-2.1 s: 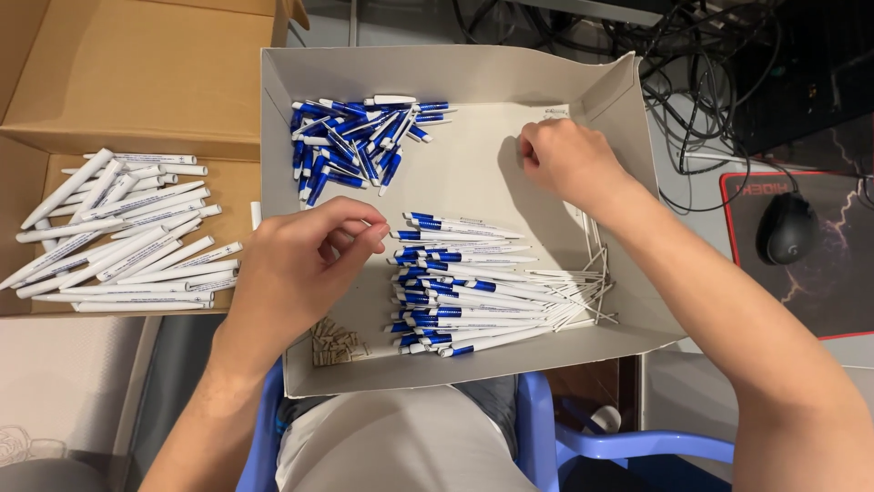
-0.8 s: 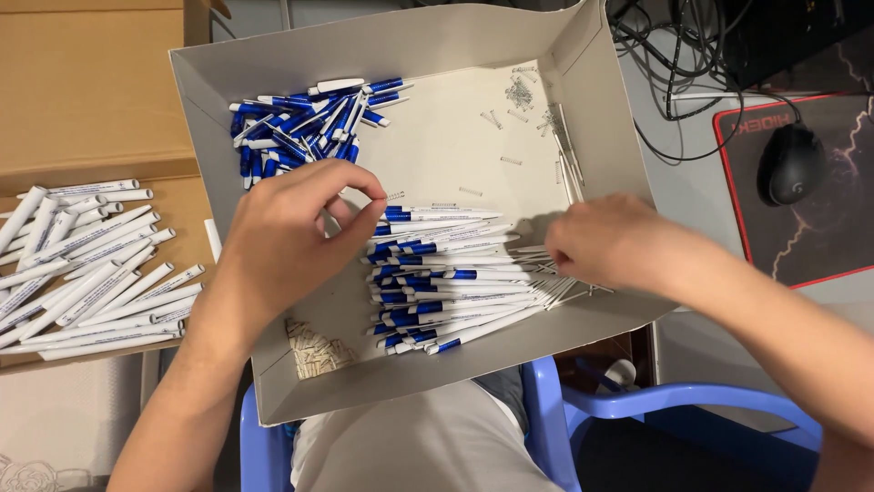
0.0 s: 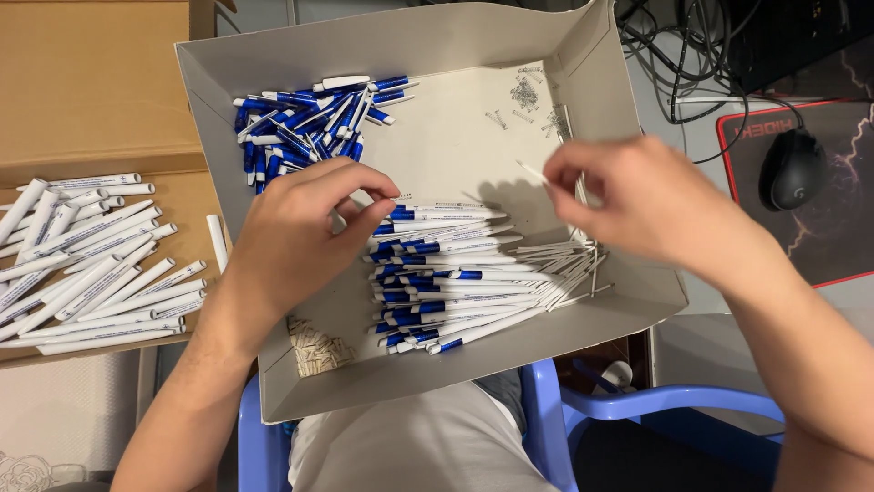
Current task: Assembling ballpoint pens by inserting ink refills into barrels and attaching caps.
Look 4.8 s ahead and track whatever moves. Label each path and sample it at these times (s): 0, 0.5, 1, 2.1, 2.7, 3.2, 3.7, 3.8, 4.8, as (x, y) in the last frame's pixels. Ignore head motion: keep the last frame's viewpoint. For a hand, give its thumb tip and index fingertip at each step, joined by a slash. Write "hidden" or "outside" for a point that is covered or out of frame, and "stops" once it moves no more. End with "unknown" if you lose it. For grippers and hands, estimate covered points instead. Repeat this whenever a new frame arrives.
small metal spring: (404, 197) (403, 202) (409, 206) (434, 231) (430, 190) (439, 189) (437, 193) (437, 192) (447, 169)
thin white ink refill: (553, 184) (476, 186) (468, 199) (448, 233) (469, 193) (476, 192) (475, 195) (475, 194) (488, 177)
white printed pen barrel: hidden hidden hidden hidden hidden hidden (126, 248) (126, 247) (246, 197)
left hand: (382, 204)/(390, 206) (388, 207)/(389, 209) (391, 212)/(391, 210) (423, 226)/(416, 245) (337, 163)/(328, 135) (166, 125)/(155, 135) (150, 247)/(156, 234) (149, 244)/(157, 234) unknown
right hand: (562, 199)/(554, 196) (468, 187)/(459, 185) (459, 202)/(447, 198) (455, 233)/(448, 245) (458, 197)/(452, 201) (465, 196)/(459, 194) (465, 200)/(458, 199) (465, 199)/(459, 199) (476, 175)/(462, 182)

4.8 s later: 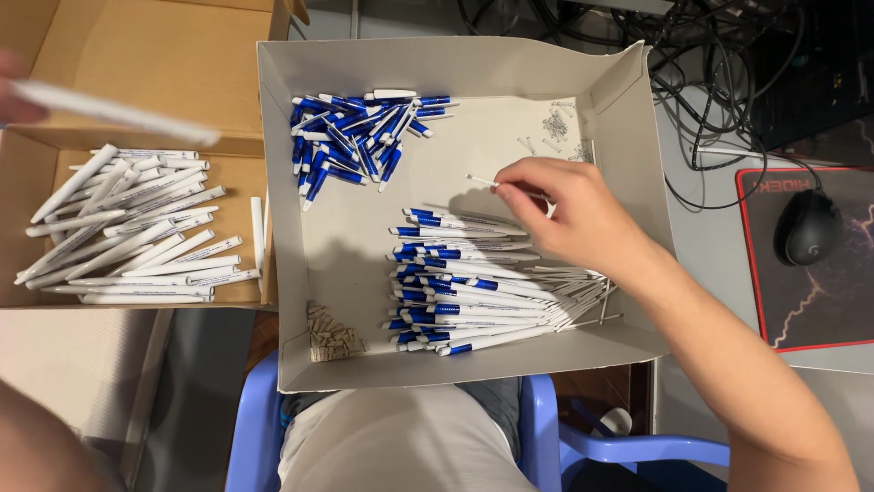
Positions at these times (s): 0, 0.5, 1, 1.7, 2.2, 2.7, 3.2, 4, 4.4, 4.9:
white printed pen barrel: (296, 181) (388, 154) (414, 179) (435, 192) (387, 124) (347, 104) (345, 107) (351, 119) (379, 158) (371, 149)
blue pen cap with white clip: hidden hidden hidden hidden hidden hidden hidden (399, 155) (396, 179) (371, 176)
right hand: (505, 187)/(491, 193) (516, 181)/(504, 182) (503, 194)/(490, 187) (522, 193)/(497, 140) (471, 195)/(463, 191) (393, 185)/(385, 174) (371, 176)/(358, 166) (414, 167)/(405, 157) (415, 187)/(409, 185) (406, 246)/(414, 243)

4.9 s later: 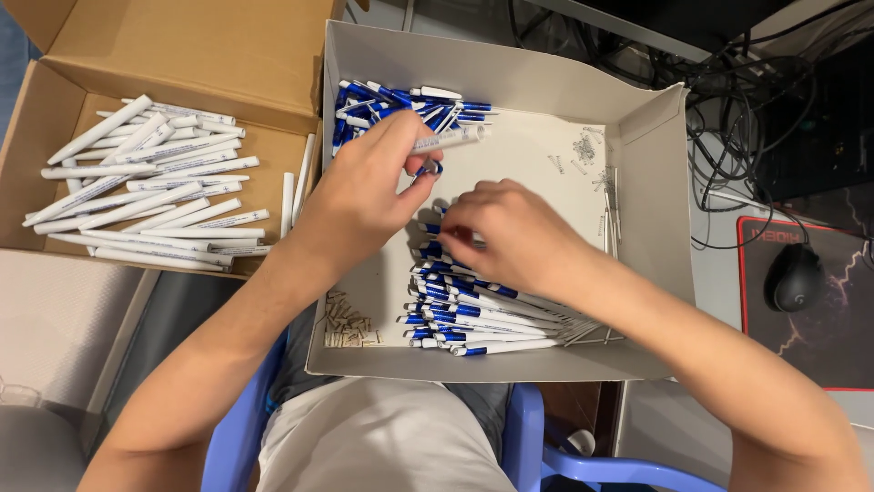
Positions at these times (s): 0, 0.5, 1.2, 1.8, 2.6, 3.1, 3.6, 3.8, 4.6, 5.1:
white printed pen barrel: (434, 142) (435, 131) (438, 139) (467, 173) (464, 205) (470, 196) (473, 185) (475, 190) (481, 198) (478, 204)
blue pen cap with white clip: (429, 168) (422, 162) (429, 165) (463, 205) (489, 227) (495, 231) (582, 174) (564, 179) (552, 190) (543, 199)
small beige plastic click piece: hidden hidden hidden (518, 207) (495, 224) (497, 229) hidden hidden hidden hidden
left hand: (422, 173)/(421, 162) (424, 168)/(404, 162) (427, 173)/(409, 165) (461, 214)/(440, 203) (475, 248)/(440, 228) (489, 259)/(447, 227) (475, 195)/(484, 183) (476, 199)/(484, 193) (476, 207)/(476, 195) (480, 210)/(476, 205)
right hand: (442, 243)/(449, 241) (366, 303)/(366, 310) (380, 291)/(386, 311) (525, 211)/(526, 209) (496, 234)/(496, 228) (500, 237)/(500, 225) (573, 172)/(561, 163) (561, 180)/(548, 166) (545, 196)/(543, 179) (532, 206)/(529, 190)

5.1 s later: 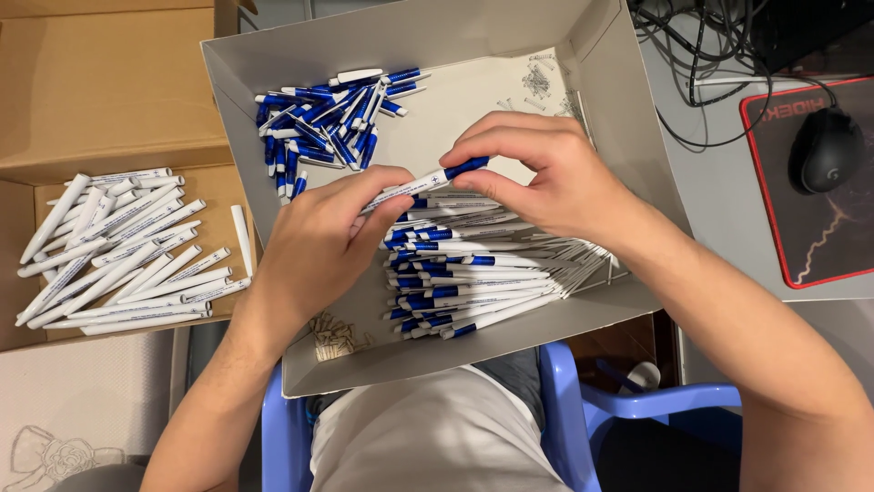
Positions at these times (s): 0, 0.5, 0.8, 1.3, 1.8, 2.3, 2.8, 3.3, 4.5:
left hand: (402, 199)/(407, 192) (403, 206)/(412, 197) (403, 204)/(409, 202) (401, 200)/(405, 200) (395, 197)/(400, 201) (399, 201)/(398, 199) (402, 202)/(398, 201) (406, 202)/(401, 200) (415, 210)/(414, 215)
right hand: (454, 178)/(445, 162) (452, 186)/(444, 166) (456, 180)/(454, 177) (458, 180)/(453, 172) (458, 180)/(452, 173) (456, 181)/(455, 171) (456, 189)/(459, 177) (454, 198)/(452, 171) (455, 176)/(462, 176)

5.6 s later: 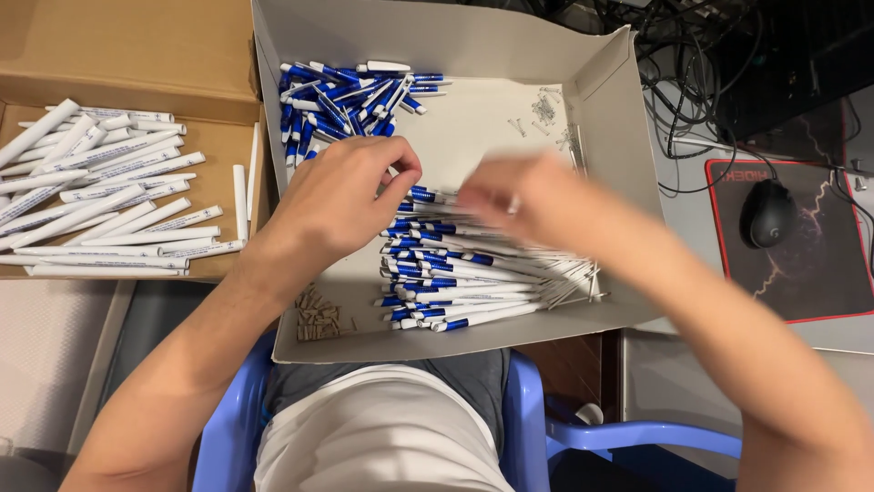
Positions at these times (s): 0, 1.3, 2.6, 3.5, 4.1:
small metal spring: hidden hidden (451, 194) (448, 166) (451, 183)
thin white ink refill: hidden hidden hidden (521, 149) (499, 185)
left hand: (402, 176)/(416, 181) (397, 180)/(410, 180) (433, 198)/(436, 206) (429, 175)/(431, 180) (437, 187)/(436, 188)
right hand: (467, 212)/(463, 207) (499, 168)/(505, 164) (556, 234)/(553, 246) (549, 147)/(536, 146) (499, 191)/(488, 192)

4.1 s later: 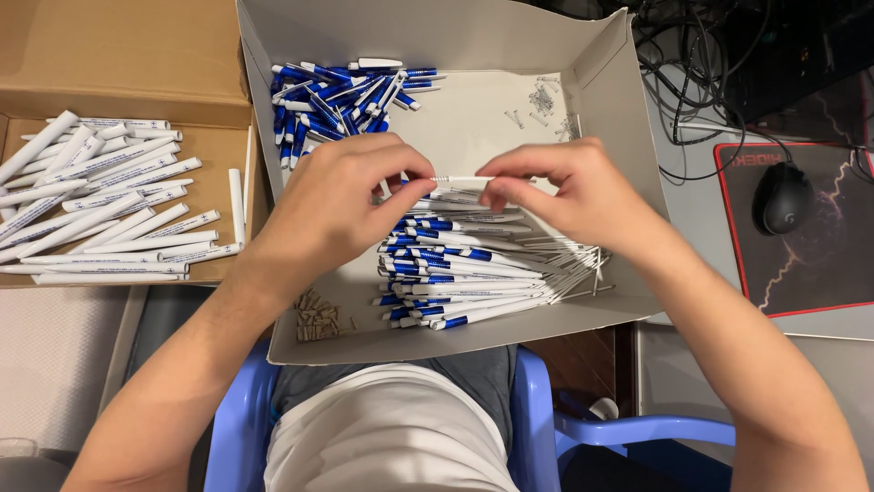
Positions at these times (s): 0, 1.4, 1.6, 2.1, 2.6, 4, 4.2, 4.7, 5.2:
small metal spring: (442, 179) (466, 149) (465, 145) (471, 138) (499, 105) hidden hidden hidden hidden
thin white ink refill: (492, 179) (506, 161) (504, 160) (509, 158) (535, 127) (475, 177) (480, 174) hidden hidden
white printed pen barrel: hidden hidden (151, 172) (152, 164) (351, 114) (417, 187) (417, 184) (421, 162) (412, 157)
left hand: (428, 184)/(428, 185) (172, 141)/(162, 135) (178, 172)/(166, 160) (185, 156)/(175, 155) (369, 116)/(373, 97) (439, 190)/(448, 177) (437, 188)/(448, 176) (432, 163)/(468, 123) (429, 159)/(452, 148)
right hand: (492, 185)/(481, 186) (509, 164)/(503, 166) (509, 163)/(505, 164) (513, 159)/(508, 162) (540, 130)/(534, 137) (500, 172)/(471, 169) (505, 176)/(469, 153) (508, 173)/(490, 166) (474, 187)/(461, 181)

